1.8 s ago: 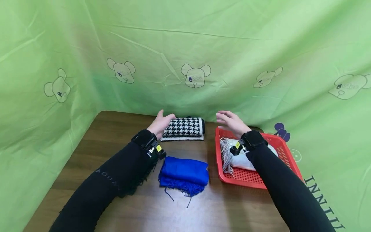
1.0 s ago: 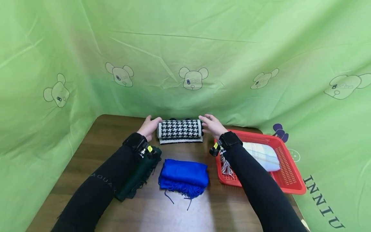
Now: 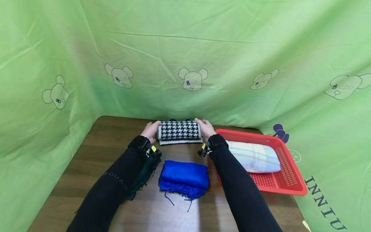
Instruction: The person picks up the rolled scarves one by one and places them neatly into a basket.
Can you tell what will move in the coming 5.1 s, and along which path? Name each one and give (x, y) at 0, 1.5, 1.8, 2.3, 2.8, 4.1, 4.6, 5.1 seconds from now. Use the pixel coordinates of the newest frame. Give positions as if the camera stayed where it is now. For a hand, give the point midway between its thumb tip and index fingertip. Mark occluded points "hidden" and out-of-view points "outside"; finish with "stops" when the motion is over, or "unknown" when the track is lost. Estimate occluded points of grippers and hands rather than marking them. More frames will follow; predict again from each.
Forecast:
left hand: (158, 123) (159, 126) (163, 126) stops
right hand: (203, 119) (207, 130) (205, 130) (206, 129) (204, 130) (203, 129) (202, 131) (201, 132)

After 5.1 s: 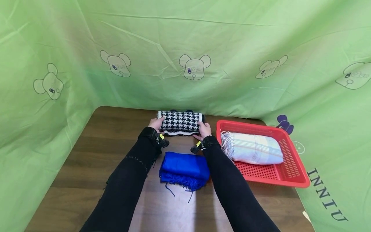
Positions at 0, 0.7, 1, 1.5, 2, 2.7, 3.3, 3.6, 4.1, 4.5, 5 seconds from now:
black and white houndstooth scarf: (181, 122) (180, 121) (180, 119) (179, 117) (182, 116) (188, 118) (202, 121) (208, 124) (219, 127) (228, 130) (237, 134)
left hand: (164, 118) (163, 116) (164, 115) (161, 114) (161, 113) (166, 115) (179, 118) (185, 120) (196, 123) (204, 126) (213, 129)
right hand: (203, 123) (201, 121) (201, 119) (202, 117) (206, 117) (216, 120) (231, 125) (237, 128) (249, 132) (259, 135) (270, 141)

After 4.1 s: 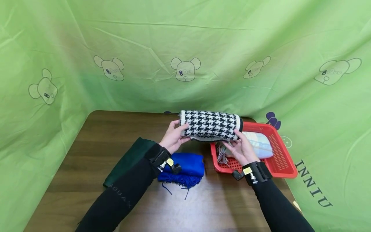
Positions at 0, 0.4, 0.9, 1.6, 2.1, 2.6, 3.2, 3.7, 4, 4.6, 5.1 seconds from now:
black and white houndstooth scarf: (210, 125) (219, 127) (228, 130) (239, 138) (244, 144) (250, 149) (255, 154) stops
left hand: (189, 122) (196, 124) (206, 126) (216, 133) (221, 139) (227, 144) (232, 151) (232, 153) (233, 154) (237, 153) (239, 155)
right hand: (239, 128) (248, 131) (258, 135) (269, 144) (276, 150) (283, 156) (288, 159) (286, 160) (288, 162) (287, 162) (284, 160)

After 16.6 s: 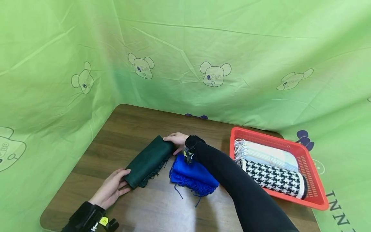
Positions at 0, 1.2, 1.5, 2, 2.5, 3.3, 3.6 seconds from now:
dark green scarf: (148, 161) (150, 159) (150, 157) (149, 155) (148, 155) (152, 144) hidden
left hand: (128, 170) (133, 166) (132, 164) (132, 162) (130, 161) (135, 148) unknown
right hand: (168, 140) (166, 142) (166, 141) (166, 141) (167, 140) (175, 131) unknown

